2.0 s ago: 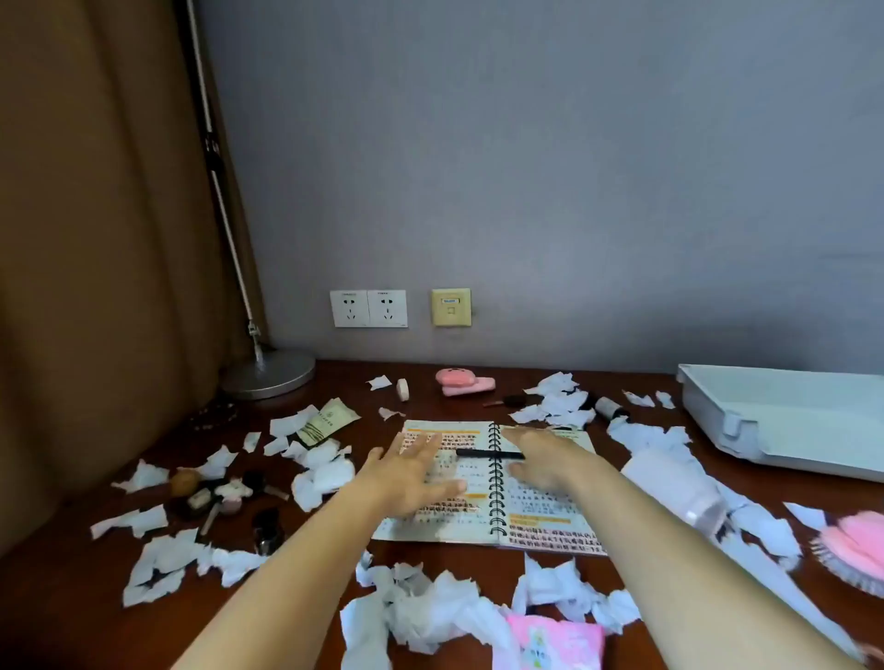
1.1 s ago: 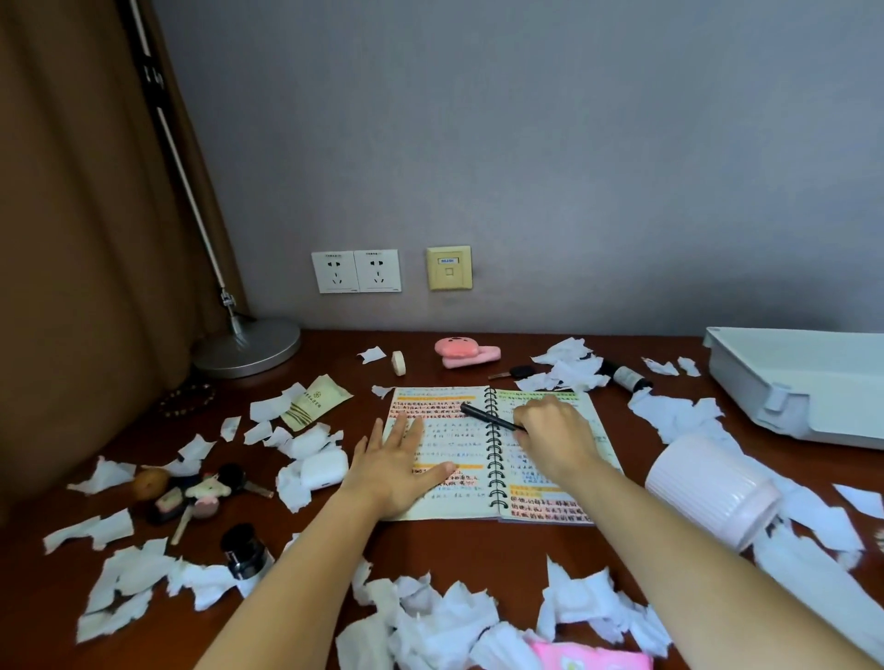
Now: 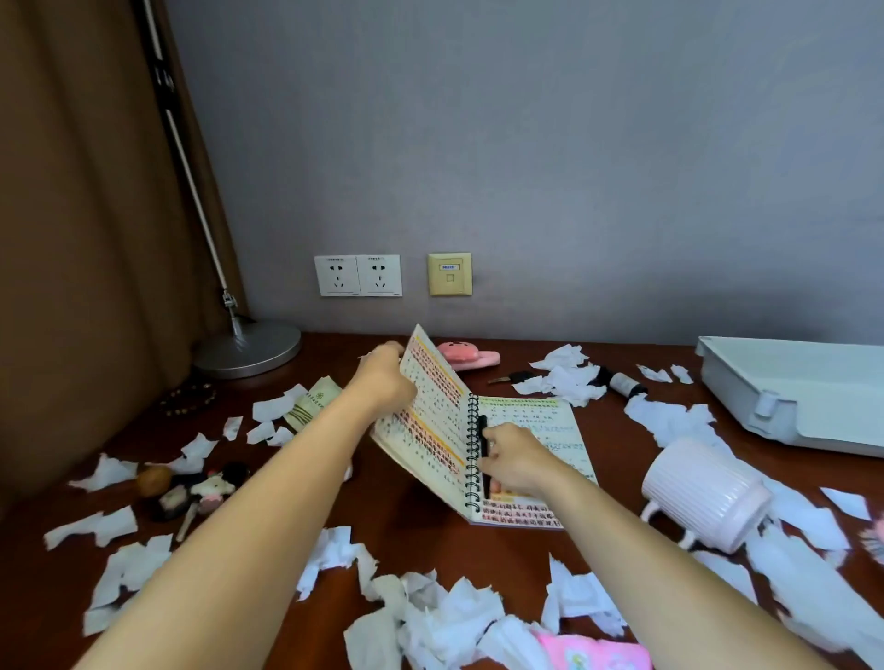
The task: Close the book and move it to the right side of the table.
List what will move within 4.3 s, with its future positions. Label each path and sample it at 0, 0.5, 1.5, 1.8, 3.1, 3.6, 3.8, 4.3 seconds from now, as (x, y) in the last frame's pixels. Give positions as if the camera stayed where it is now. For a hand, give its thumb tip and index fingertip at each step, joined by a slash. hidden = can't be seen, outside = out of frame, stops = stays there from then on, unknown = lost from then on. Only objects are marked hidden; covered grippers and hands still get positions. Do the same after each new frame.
spiral notebook: (483, 449) (493, 468) (499, 465) (498, 462) (671, 346) outside outside outside
left hand: (408, 385)/(409, 360) (515, 373)/(505, 372) (500, 458)/(443, 410) (496, 460)/(451, 404) (637, 326)/(597, 244) outside outside outside
right hand: (481, 461)/(473, 442) (480, 422)/(461, 435) (529, 445)/(530, 413) (511, 448)/(526, 413) (656, 294)/(661, 282) outside outside outside

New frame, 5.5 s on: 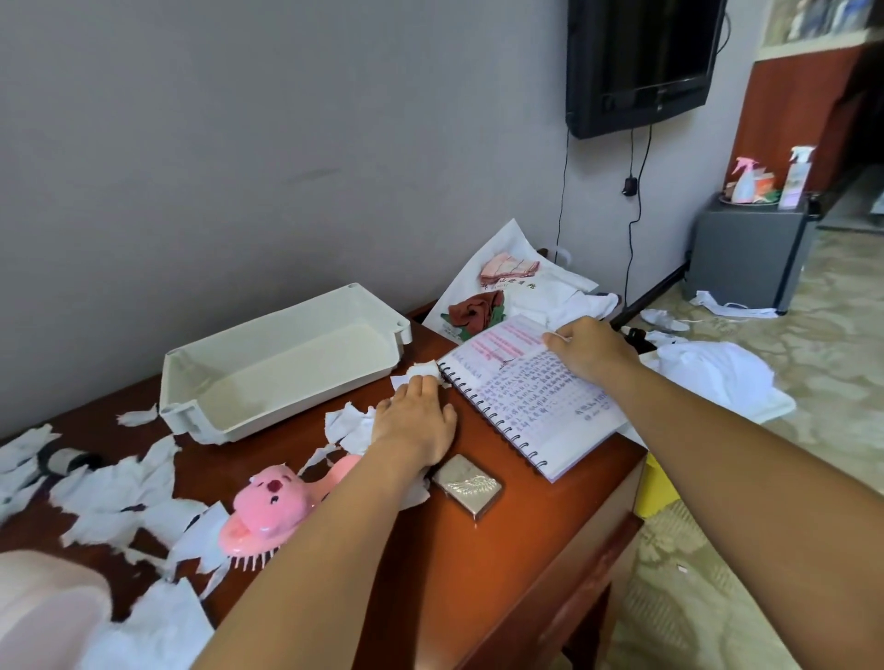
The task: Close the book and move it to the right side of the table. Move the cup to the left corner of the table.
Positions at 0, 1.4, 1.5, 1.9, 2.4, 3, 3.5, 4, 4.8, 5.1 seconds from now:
spiral notebook: (536, 394) (486, 421) (479, 426) (466, 406) (466, 406) (466, 406) (466, 406) (466, 406) hidden hidden
pale pink ribbed mug: (48, 608) (48, 608) (48, 608) (48, 608) (48, 608) (35, 623) outside outside outside outside
left hand: (450, 400)/(433, 384) (470, 429)/(432, 384) (466, 433)/(428, 389) (436, 433)/(404, 383) (72, 500)/(48, 419) outside outside outside outside unknown
right hand: (547, 331)/(557, 350) (487, 369)/(510, 353) (482, 375)/(504, 364) (454, 387)/(449, 346) (116, 438)/(115, 387) outside outside outside outside outside

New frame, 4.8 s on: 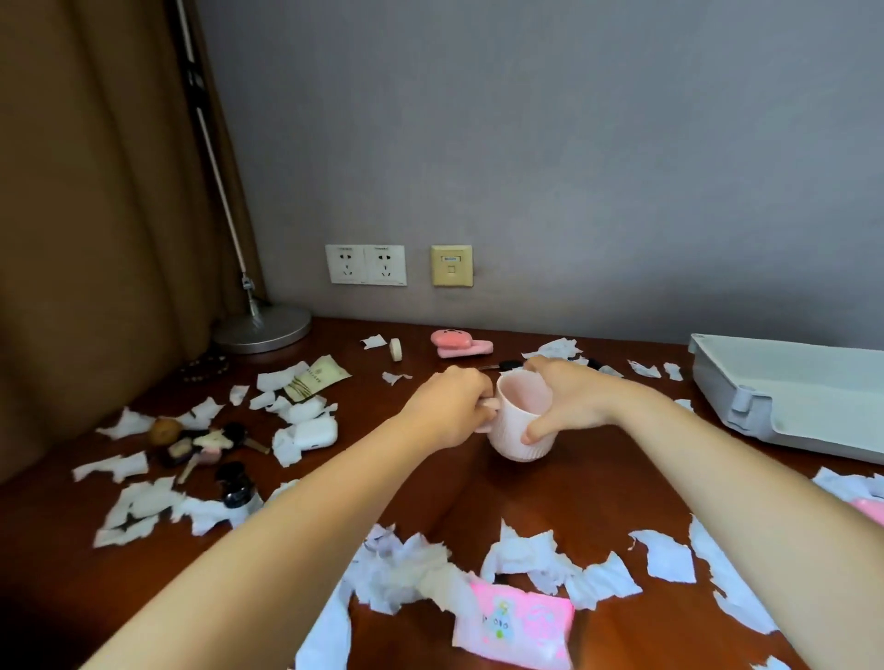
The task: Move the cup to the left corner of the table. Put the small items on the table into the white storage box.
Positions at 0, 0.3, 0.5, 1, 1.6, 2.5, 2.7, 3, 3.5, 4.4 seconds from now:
pale pink ribbed mug: (524, 414) (387, 374) (278, 346) (157, 347) (138, 379) (115, 382) stops
bunch of keys with gourd charm: (204, 442) (204, 442) (204, 442) (204, 442) (204, 442) (204, 442) (204, 442) (222, 442) (227, 438) (266, 339)
small dark bottle with white label: (240, 495) (240, 495) (240, 495) (240, 495) (240, 495) (240, 495) (240, 495) (237, 501) (255, 491) (371, 369)
left hand: (487, 408)/(483, 410) (362, 362)/(361, 362) (255, 343)/(255, 344) (122, 368)/(127, 344) (113, 398)/(99, 373) (178, 449)/(195, 422) (198, 450)/(211, 419) (221, 456)/(218, 431) (232, 442)/(234, 419) (269, 336)/(271, 317)
right hand: (520, 437)/(522, 367) (388, 400)/(402, 337) (286, 375)/(298, 305) (166, 376)/(172, 321) (144, 398)/(154, 342) (223, 389)/(214, 394) (279, 451)/(273, 431) (218, 483)/(202, 470) (244, 465)/(233, 456) (375, 352)/(361, 344)

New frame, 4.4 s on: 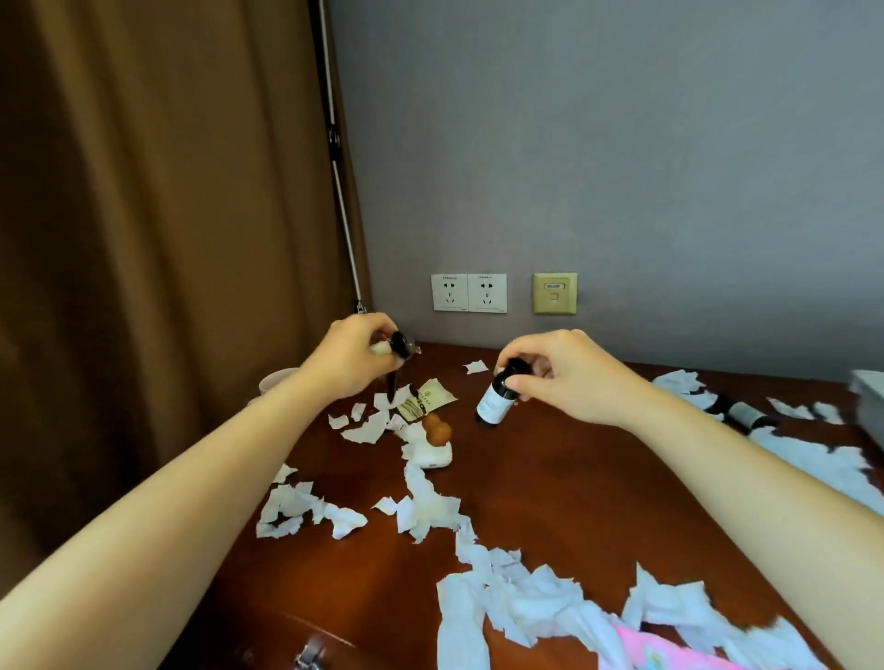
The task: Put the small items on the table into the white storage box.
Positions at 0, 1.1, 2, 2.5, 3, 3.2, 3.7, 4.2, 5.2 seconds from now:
bunch of keys with gourd charm: (401, 362) outside outside outside stops
small dark bottle with white label: (501, 394) outside outside stops
left hand: (402, 359)/(403, 342) outside outside outside outside outside outside outside outside
right hand: (506, 377)/(491, 369) outside outside outside outside outside outside outside outside

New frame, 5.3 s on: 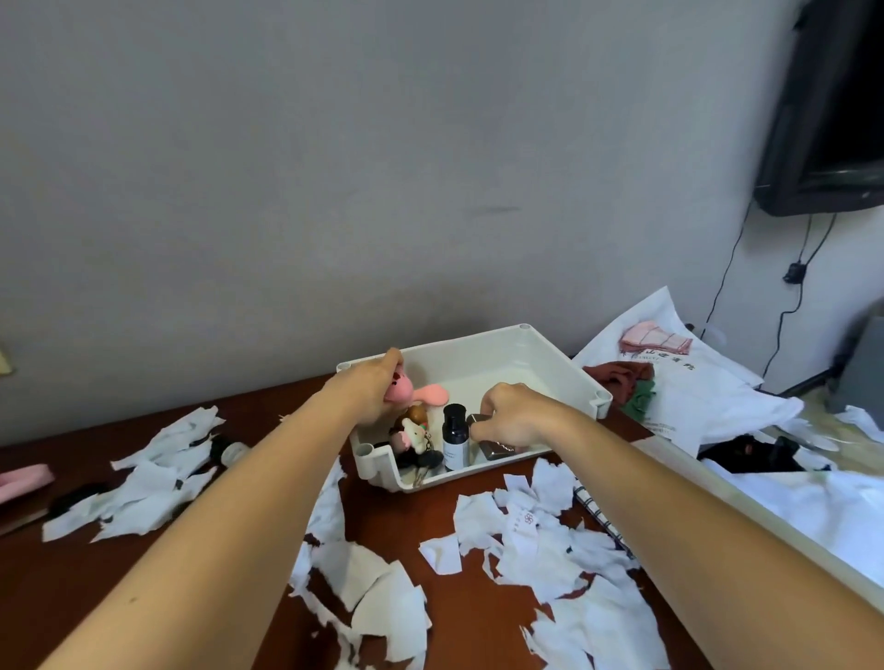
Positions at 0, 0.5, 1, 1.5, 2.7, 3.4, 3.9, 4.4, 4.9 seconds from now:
pink character hairbrush: (402, 387) (397, 389) (384, 391) stops
pink tissue packet: hidden hidden hidden outside outside outside outside (364, 451) (558, 380)
white earbud case: hidden hidden hidden hidden hidden outside outside (184, 521) (492, 378)
left hand: (405, 404)/(399, 368) (394, 392)/(393, 360) (365, 398)/(363, 349) (41, 637)/(99, 512) outside outside outside (223, 557)/(220, 474) (500, 395)/(484, 357)
right hand: (471, 429)/(491, 433) (467, 444)/(487, 441) (447, 407)/(443, 382) (144, 620)/(148, 566) outside outside outside (351, 441)/(348, 436) (550, 365)/(546, 338)

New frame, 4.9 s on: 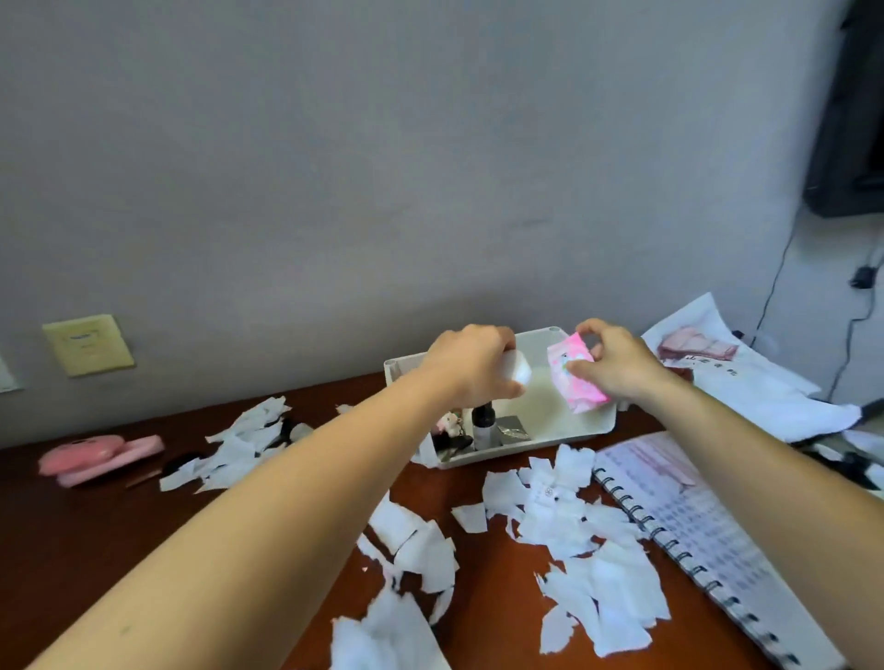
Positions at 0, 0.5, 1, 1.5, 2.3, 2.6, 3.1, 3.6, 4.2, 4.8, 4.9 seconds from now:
pink tissue packet: (577, 373) (577, 408) (580, 416) (571, 409) (571, 409) (571, 409) (571, 409) (571, 409) (571, 409) (571, 409) hidden
white earbud case: (514, 367) (556, 410) (548, 417) (541, 424) (541, 424) (541, 424) (541, 424) (541, 424) (541, 424) hidden hidden
single black-headed key: (173, 466) (173, 466) (173, 466) (173, 466) (173, 466) (173, 466) (173, 466) (173, 463) (138, 437) (185, 338) (240, 328)
small dark bottle with white label: (297, 432) (297, 432) (297, 432) (297, 432) (297, 432) (297, 432) (297, 432) (297, 436) (292, 428) (329, 334) (359, 326)
left hand: (521, 382)/(508, 351) (562, 422)/(552, 395) (556, 419)/(544, 400) (494, 388)/(473, 373) (113, 493)/(118, 446) (90, 561)/(81, 503) (142, 479)/(145, 451) (155, 465)/(151, 474) (120, 450)/(131, 456) (209, 349)/(225, 370) (253, 347)/(277, 358)
right hand: (570, 360)/(567, 336) (559, 381)/(562, 371) (573, 385)/(564, 369) (531, 343)/(526, 347) (276, 436)/(268, 428) (280, 448)/(275, 418) (302, 444)/(300, 412) (297, 441)/(310, 410) (286, 431)/(303, 413) (316, 339)/(314, 277) (344, 331)/(341, 276)

